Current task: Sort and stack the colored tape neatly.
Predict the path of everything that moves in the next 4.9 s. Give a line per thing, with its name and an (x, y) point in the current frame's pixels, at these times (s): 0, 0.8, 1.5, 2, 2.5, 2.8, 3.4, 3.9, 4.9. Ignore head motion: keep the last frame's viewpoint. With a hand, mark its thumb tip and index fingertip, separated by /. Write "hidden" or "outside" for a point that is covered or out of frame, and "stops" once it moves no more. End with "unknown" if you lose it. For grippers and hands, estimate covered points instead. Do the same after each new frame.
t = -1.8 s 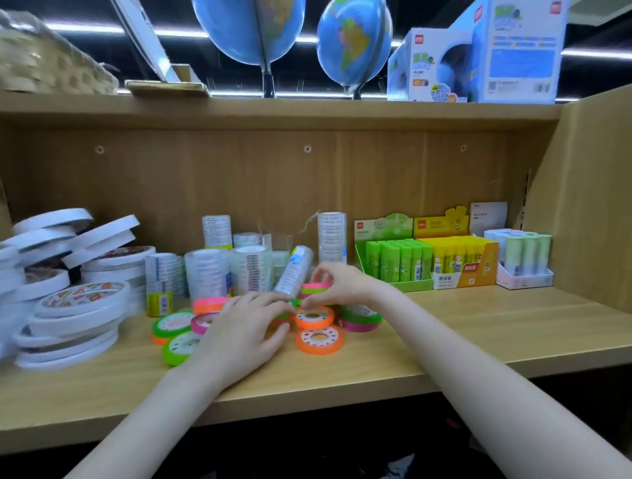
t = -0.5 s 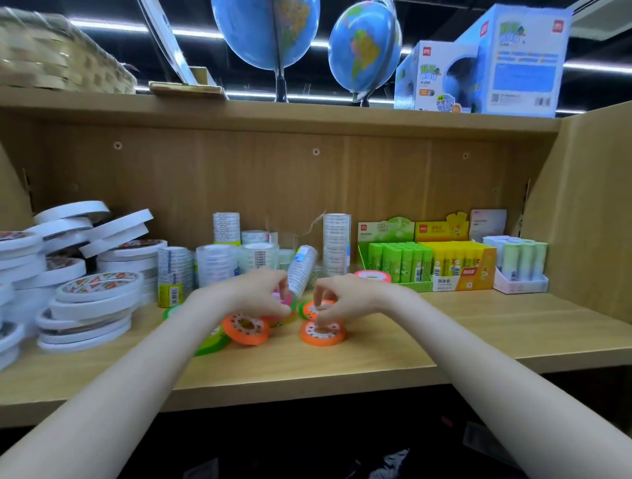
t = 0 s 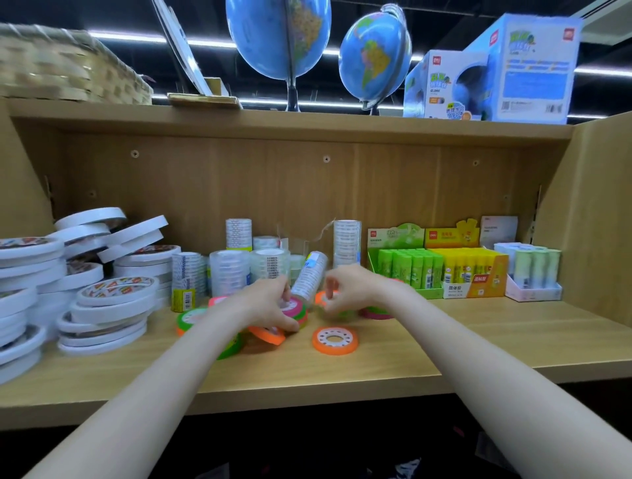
orange and green tape rolls: (327, 302) (376, 290) stops
orange tape roll: (335, 340) (378, 272) (373, 278) stops
purple-topped stack of colored tape: (292, 312) (326, 312) (328, 319) stops
clear tape pack with torn wrapper: (309, 277) (309, 277) (309, 277) (309, 277) (310, 276) (305, 274) (357, 265) (345, 268) (345, 268)
wide greenish clear tape pack: (271, 266) (271, 266) (268, 258) (279, 297) (276, 289) (274, 287) (277, 287) (275, 282) (275, 282)
small clear tape rolls: hidden hidden hidden (324, 277) (324, 277) (324, 277) (324, 277) (318, 280) (288, 235)
left hand: (302, 324)/(292, 298) (335, 321)/(327, 296) (322, 261)/(321, 253) (314, 272)/(309, 254) (302, 262)/(297, 241) (302, 263)/(296, 241) (300, 249)/(294, 241) (277, 236)/(278, 244) (276, 237)/(278, 243)
right hand: (322, 308)/(326, 297) (358, 289)/(373, 272) (350, 248)/(346, 215) (347, 249)/(354, 227) (309, 269)/(319, 251) (304, 268)/(317, 250) (353, 255)/(362, 238) (324, 287)/(314, 269) (286, 238)/(296, 229)

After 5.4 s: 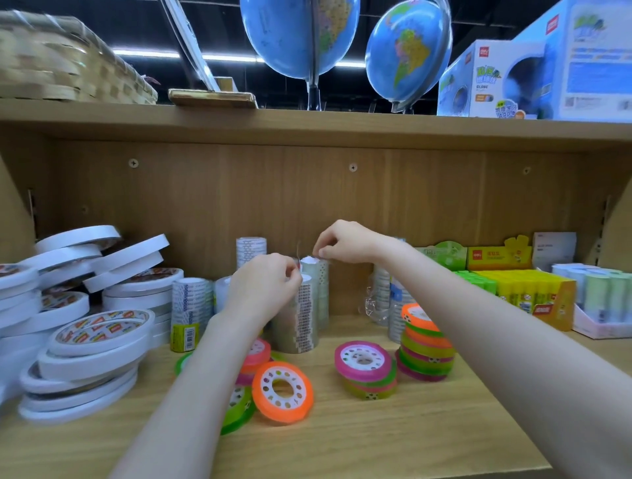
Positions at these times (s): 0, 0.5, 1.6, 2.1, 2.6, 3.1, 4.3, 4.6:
clear tape pack with torn wrapper: (399, 309) (399, 309) (399, 309) (399, 309) (388, 312) (331, 317) stops
tall clear tape pack with yellow label: (251, 251) (251, 251) (361, 282) stops
left hand: (295, 260)/(297, 267) (213, 261)/(223, 255) (290, 265)/(291, 266) (275, 257)/(277, 266) (266, 253)/(263, 275) (244, 244)/(256, 263) stops
right hand: (318, 249)/(312, 253) (259, 245)/(254, 229) (359, 273)/(363, 241) (372, 260)/(383, 236) (381, 286)/(386, 265) (316, 249)/(317, 239) (267, 272)/(281, 256) (287, 268)/(299, 250)

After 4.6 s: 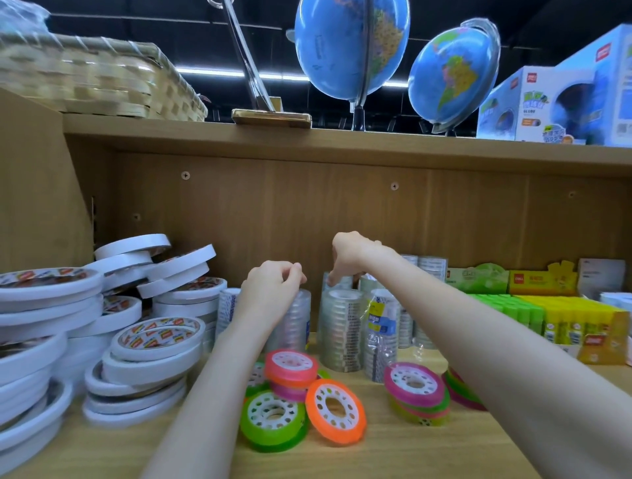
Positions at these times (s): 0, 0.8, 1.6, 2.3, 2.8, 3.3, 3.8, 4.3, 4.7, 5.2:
clear tape pack with torn wrapper: (381, 335) (381, 335) (420, 252) (305, 310) (305, 306) (314, 306) stops
wide greenish clear tape pack: (343, 330) (346, 332) (386, 336) stops
wide bluish clear tape pack: (293, 321) (289, 319) (346, 340) stops
short clear tape pack with yellow barcode label: (228, 309) (228, 309) (228, 309) (229, 326) (284, 313) (291, 321) stops
left hand: (294, 260)/(304, 276) (301, 309)/(291, 294) (350, 302)/(337, 283) (229, 304)/(239, 283) (285, 293)/(283, 279) (298, 293)/(294, 280) (321, 292)/(317, 258) (326, 291)/(320, 271) (313, 299)/(319, 267) (302, 312)/(317, 261)
right hand: (328, 283)/(342, 266) (332, 323)/(360, 307) (398, 226)/(404, 200) (307, 288)/(309, 271) (316, 288)/(311, 275) (329, 281)/(315, 272) (349, 280)/(341, 268) (333, 289)/(340, 275) (363, 282)/(364, 276) (346, 330)/(334, 296)

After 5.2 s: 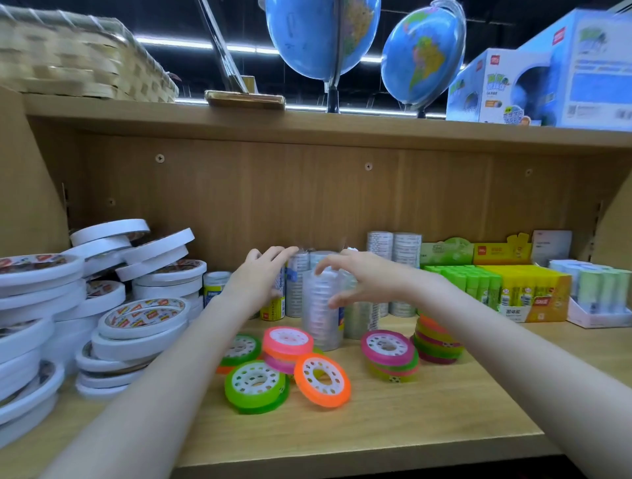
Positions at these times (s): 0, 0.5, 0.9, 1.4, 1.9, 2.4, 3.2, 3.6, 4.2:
orange tape roll: (322, 380) (322, 380) (322, 380) (322, 380) (322, 380) (329, 379) (311, 314) (317, 335) (388, 311)
lime and green tape rolls: (257, 386) (257, 386) (257, 386) (257, 386) (257, 386) (265, 379) (244, 341) (270, 329) (317, 339)
green and orange tape rolls: (240, 351) (240, 351) (240, 351) (240, 351) (240, 351) (240, 351) (240, 351) (277, 348) (329, 361)
pink and purple tape rolls: (287, 347) (287, 347) (287, 347) (287, 347) (287, 347) (287, 347) (313, 333) (315, 351) (388, 329)
yellow tape roll: hidden hidden hidden hidden hidden hidden (317, 362) (312, 367) (390, 345)
wide greenish clear tape pack: (360, 314) (360, 314) (360, 304) (346, 302) (349, 296) stops
wide bluish clear tape pack: (323, 309) (323, 309) (322, 306) (306, 300) stops
left hand: (283, 289)/(296, 241) (278, 279)/(279, 236) (331, 308)/(329, 271) (317, 299)/(309, 269) (307, 319)/(312, 316) (290, 408)/(297, 327) (270, 366)/(266, 300) (287, 354)/(284, 311) (334, 370)/(336, 325)
right hand: (323, 302)/(312, 273) (321, 296)/(315, 264) (368, 302)/(360, 273) (340, 298)/(342, 266) (358, 320)/(353, 301) (303, 402)/(311, 357) (290, 337)/(297, 307) (304, 376)/(303, 326) (372, 329)/(374, 303)

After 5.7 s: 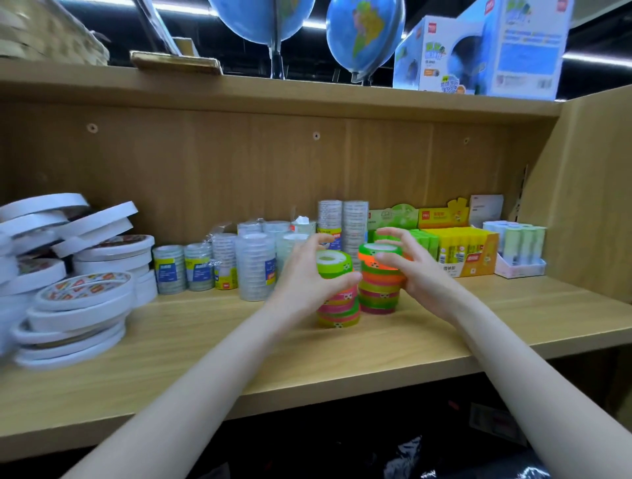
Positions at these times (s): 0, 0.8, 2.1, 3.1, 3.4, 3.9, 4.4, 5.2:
pink and yellow tape rolls: (380, 287) (375, 290) (363, 293) (364, 293) (366, 291) (365, 294) (364, 293) (356, 293)
green and purple tape rolls: (379, 303) (376, 306) (362, 310) (363, 311) (364, 310) (365, 311) (363, 311) (357, 310)
orange and green tape rolls: (381, 274) (374, 277) (363, 279) (363, 279) (366, 279) (366, 280) (364, 280) (357, 280)
orange tape roll: (380, 262) (369, 265) (363, 267) (364, 267) (367, 265) (366, 267) (364, 266) (357, 266)
orange tape roll: (336, 276) (332, 273) (317, 272) (321, 271) (323, 271) (323, 272) (320, 270) (312, 270)
purple-topped stack of colored tape: (339, 311) (336, 307) (319, 309) (321, 308) (323, 309) (322, 309) (320, 308) (314, 308)
lime and green tape rolls: (334, 262) (330, 258) (316, 258) (319, 257) (322, 257) (321, 258) (318, 257) (311, 256)
green and orange tape rolls: (380, 251) (371, 254) (361, 256) (361, 257) (364, 257) (361, 258) (360, 258) (354, 260)
pink and purple tape rolls: (338, 291) (333, 285) (317, 285) (320, 285) (322, 285) (322, 286) (319, 284) (313, 284)
yellow tape roll: (339, 300) (334, 294) (319, 295) (320, 297) (323, 297) (322, 298) (319, 296) (313, 296)
left hand: (360, 273)/(337, 237) (354, 308)/(314, 237) (337, 310)/(292, 237) (333, 307)/(306, 258) (340, 306)/(311, 261) (334, 315)/(310, 262) (334, 309)/(313, 264) (325, 309)/(307, 266)
right hand: (369, 255)/(369, 233) (368, 257)/(365, 238) (353, 295)/(366, 249) (352, 298)/(369, 249) (352, 297)/(368, 250) (348, 309)/(363, 261) (348, 309)/(365, 258) (345, 302)/(359, 263)

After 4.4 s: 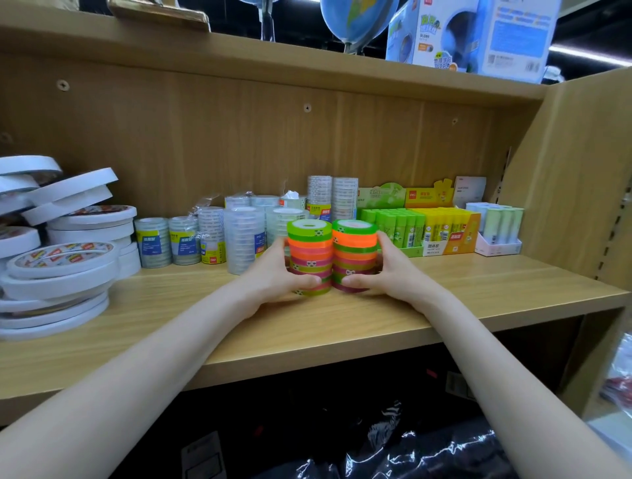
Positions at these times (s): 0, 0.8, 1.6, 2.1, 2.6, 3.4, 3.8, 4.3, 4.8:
orange and green tape rolls: (354, 253) (348, 252) (350, 253) (346, 253) (347, 252) (344, 253) (345, 253) (345, 253) (367, 246)
orange tape roll: (354, 239) (348, 239) (350, 239) (346, 239) (347, 239) (345, 240) (345, 240) (345, 240) (367, 234)
orange tape roll: (310, 244) (302, 244) (304, 244) (301, 244) (303, 245) (301, 246) (301, 244) (301, 245) (325, 238)
purple-topped stack of colored tape: (311, 281) (305, 280) (305, 280) (302, 280) (302, 281) (301, 280) (301, 280) (300, 281) (327, 271)
lime and green tape rolls: (309, 230) (302, 230) (304, 230) (300, 230) (302, 231) (300, 231) (300, 229) (300, 229) (326, 225)
pink and purple tape rolls: (310, 257) (303, 257) (305, 258) (301, 257) (303, 257) (301, 257) (301, 256) (301, 258) (326, 249)
yellow tape roll: (310, 269) (304, 268) (305, 269) (301, 268) (303, 269) (301, 269) (301, 268) (301, 269) (326, 260)
left hand: (324, 281)/(303, 238) (316, 282)/(297, 240) (319, 291)/(297, 241) (316, 289)/(295, 241) (316, 255)/(290, 216) (292, 239)/(286, 224) (290, 235)/(288, 227) (310, 234)/(282, 200) (336, 277)/(316, 241)
right hand: (338, 281)/(355, 233) (336, 274)/(349, 238) (342, 285)/(351, 236) (338, 284)/(355, 228) (341, 261)/(350, 219) (359, 247)/(362, 218) (354, 249)/(361, 212) (335, 234)/(350, 195) (362, 272)/(366, 215)

